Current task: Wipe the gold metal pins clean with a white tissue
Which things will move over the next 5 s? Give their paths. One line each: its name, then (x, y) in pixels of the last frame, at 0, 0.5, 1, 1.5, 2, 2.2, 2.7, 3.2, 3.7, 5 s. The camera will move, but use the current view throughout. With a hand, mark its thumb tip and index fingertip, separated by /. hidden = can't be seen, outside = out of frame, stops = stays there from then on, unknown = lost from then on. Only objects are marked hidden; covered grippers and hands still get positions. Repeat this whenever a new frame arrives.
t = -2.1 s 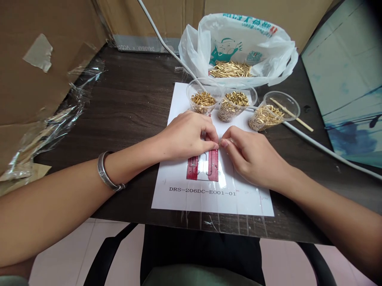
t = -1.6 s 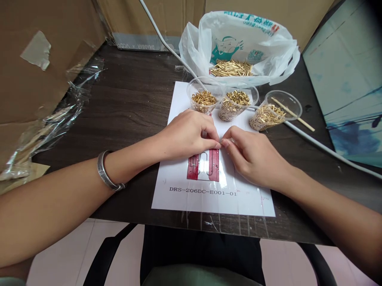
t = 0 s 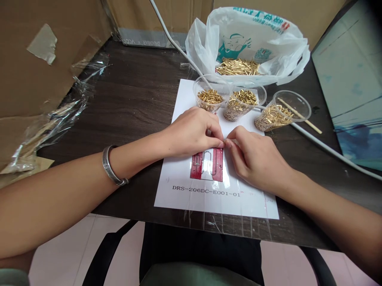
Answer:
crumpled white tissue: hidden hidden hidden hidden (238, 134) (244, 134) (246, 141) (248, 138) (253, 143) (248, 148)
small gold metal pin: (224, 141) (224, 141) (224, 142) (224, 142) (230, 136) (233, 135) (236, 137) (238, 136) (239, 140) (240, 142)
left hand: (222, 143)/(223, 146) (223, 143)/(224, 146) (223, 144)/(223, 146) (223, 145)/(221, 147) (226, 145)/(227, 140) (233, 140)/(227, 139) (230, 141)/(226, 142) (231, 141)/(231, 144) stops
right hand: (228, 144)/(230, 147) (228, 144)/(230, 148) (228, 145)/(232, 148) (228, 145)/(233, 148) (236, 138)/(237, 140) (238, 137)/(237, 139) (237, 147)/(238, 144) (245, 139)/(242, 139) (237, 150)/(243, 150) (247, 140)/(252, 157)

